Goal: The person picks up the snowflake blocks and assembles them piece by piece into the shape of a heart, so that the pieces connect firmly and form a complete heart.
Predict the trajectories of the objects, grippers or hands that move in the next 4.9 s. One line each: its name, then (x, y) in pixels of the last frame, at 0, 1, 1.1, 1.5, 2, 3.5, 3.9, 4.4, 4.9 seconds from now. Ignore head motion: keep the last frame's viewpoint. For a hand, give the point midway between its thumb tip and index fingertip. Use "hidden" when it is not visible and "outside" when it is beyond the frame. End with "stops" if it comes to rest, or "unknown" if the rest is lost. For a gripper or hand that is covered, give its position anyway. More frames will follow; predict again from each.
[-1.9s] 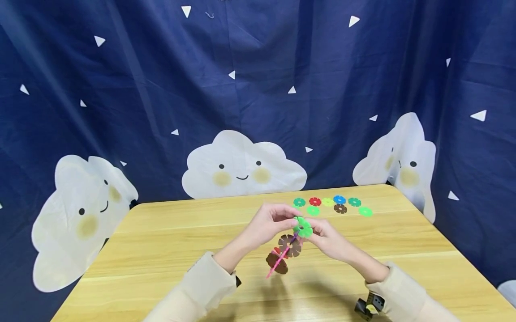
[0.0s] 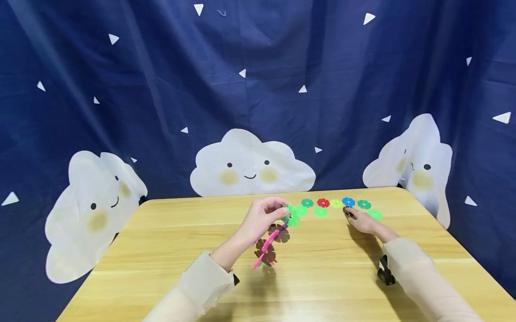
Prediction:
brown snowflake block: (349, 212) (341, 222) (332, 217) (311, 206) (304, 213) (300, 215) (298, 214) (299, 209) (298, 209)
left hand: (289, 210) (290, 214) (291, 214) (294, 215) (298, 219) (297, 217) (296, 215) (295, 204) (296, 203)
right hand: (347, 215) (337, 224) (329, 217) (312, 203) (303, 210) (300, 212) (302, 210) stops

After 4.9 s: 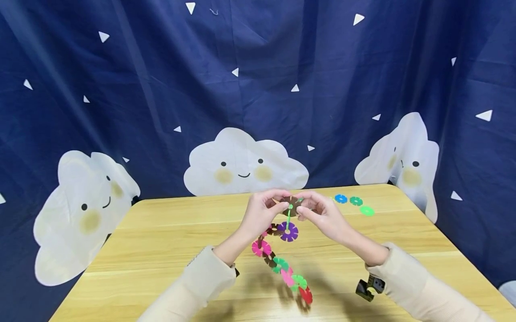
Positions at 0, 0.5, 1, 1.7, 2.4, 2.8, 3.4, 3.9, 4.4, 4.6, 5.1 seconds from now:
multicolored snowflake block chain: (262, 247) (255, 243) (252, 241) (251, 240) (252, 241) (251, 240) (257, 245) (255, 245) (260, 236) (262, 241) (266, 247)
brown snowflake block: (291, 207) (284, 204) (280, 203) (280, 203) (281, 203) (280, 201) (284, 203) (283, 203) (287, 198) (286, 201) (282, 209)
light green snowflake block: (315, 209) (315, 209) (315, 210) (315, 222) (314, 225) (302, 200) (302, 201) (294, 207) (298, 201) (297, 204) (293, 215)
left hand: (289, 200) (282, 198) (279, 197) (278, 197) (279, 196) (278, 195) (282, 197) (283, 197) (286, 193) (285, 196) (298, 211)
right hand: (295, 205) (317, 197) (313, 211) (313, 225) (314, 224) (303, 201) (305, 203) (300, 207) (303, 203) (307, 206) (304, 216)

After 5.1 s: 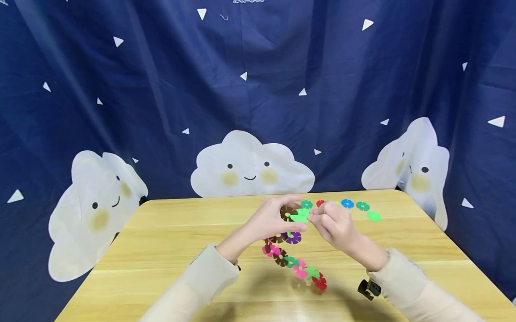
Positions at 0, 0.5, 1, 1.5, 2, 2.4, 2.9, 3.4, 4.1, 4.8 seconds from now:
multicolored snowflake block chain: (272, 249) (259, 249) (248, 251) (245, 249) (248, 248) (253, 246) (255, 245) (256, 248) (256, 250) (266, 250)
brown snowflake block: (289, 212) (277, 207) (273, 212) (269, 209) (271, 212) (271, 207) (272, 208) (275, 209) stops
light green snowflake block: (300, 217) (287, 211) (284, 214) (280, 212) (284, 216) (283, 210) (283, 208) (286, 211) (288, 213) (288, 208)
light green snowflake block: (303, 212) (303, 212) (303, 212) (301, 224) (303, 228) (297, 207) (301, 203) (305, 204) (305, 208) (299, 204)
left hand: (305, 214) (294, 211) (290, 218) (286, 216) (288, 220) (287, 211) (288, 211) (291, 213) (293, 215) (295, 208)
right hand: (311, 219) (308, 207) (303, 216) (299, 229) (305, 229) (299, 206) (305, 201) (308, 204) (308, 209) (304, 202)

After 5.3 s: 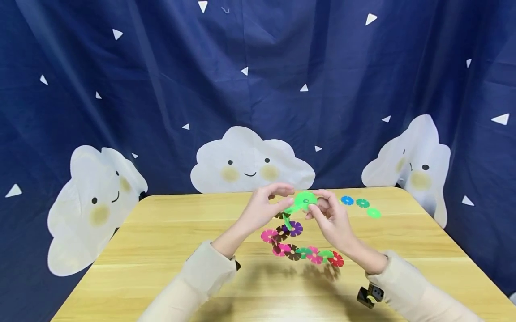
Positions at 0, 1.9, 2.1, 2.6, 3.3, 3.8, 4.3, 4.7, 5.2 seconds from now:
multicolored snowflake block chain: (279, 247) (257, 249) (259, 249) (260, 251) (261, 253) (262, 252) (260, 249) (261, 250) (262, 253)
light green snowflake block: (291, 209) (267, 217) (269, 217) (271, 219) (273, 220) (274, 219) (271, 218) (273, 217) (276, 217)
light green snowflake block: (305, 201) (281, 206) (283, 207) (285, 210) (287, 210) stops
light green snowflake block: (374, 213) (371, 214) (361, 221) (353, 222) (352, 214) (350, 224) (345, 215) (321, 200) (308, 203)
left hand: (294, 195) (281, 201) (282, 202) (285, 205) (286, 206) stops
right hand: (310, 200) (368, 214) (361, 220) (355, 227) (352, 224) (352, 228) (344, 214) (322, 198) (312, 205)

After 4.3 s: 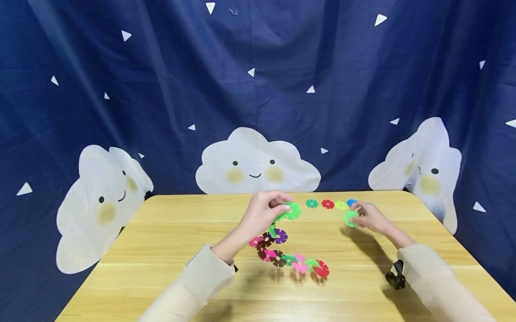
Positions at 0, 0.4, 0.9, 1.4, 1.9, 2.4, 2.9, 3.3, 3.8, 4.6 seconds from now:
multicolored snowflake block chain: (265, 252) (266, 253) (267, 256) (268, 261) (261, 261) (260, 263) (265, 265) (268, 264) (264, 272) (267, 278)
light green snowflake block: (292, 211) (293, 211) (296, 212) (299, 215) (298, 217) (298, 218) (300, 219) stops
light green snowflake block: (352, 218) (328, 203) (315, 207) (311, 211) (309, 213) (309, 213) (309, 212) stops
left hand: (292, 206) (292, 206) (295, 206) (299, 209) (299, 213) (299, 213) (302, 213) stops
right hand: (350, 217) (329, 201) (319, 208) (316, 214) (311, 220) (310, 219) (307, 222) (312, 218) (311, 221) (313, 215)

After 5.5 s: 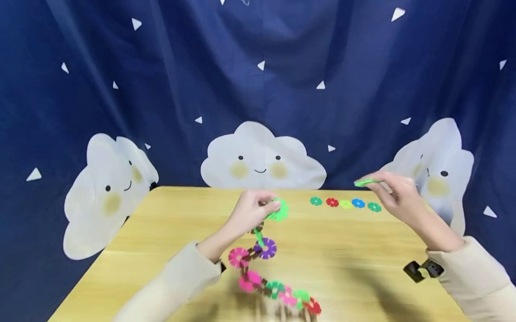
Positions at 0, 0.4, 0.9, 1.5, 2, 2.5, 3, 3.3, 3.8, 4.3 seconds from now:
multicolored snowflake block chain: (247, 275) (280, 269) (283, 267) (288, 270) (287, 267) (290, 269) (281, 265) (277, 267) (285, 261) (283, 260)
brown snowflake block: (256, 227) (279, 221) (282, 221) (284, 220) (281, 218) (281, 220) (278, 218) (278, 219) (280, 222) hidden
light green snowflake block: (278, 210) (301, 201) (306, 201) (305, 201) (304, 200) (302, 201) (302, 201) (303, 205) stops
light green snowflake block: (366, 182) (325, 203) (319, 204) (319, 203) (317, 202) (315, 202) (316, 204) (317, 209) (318, 212) (314, 213)
left hand: (283, 205) (302, 196) (306, 196) (307, 196) (303, 196) (301, 197) (302, 197) (303, 201) (306, 205) (320, 215)
right hand: (360, 184) (326, 207) (320, 208) (317, 206) (322, 207) (320, 207) (321, 206) (325, 212) (330, 215) (322, 215)

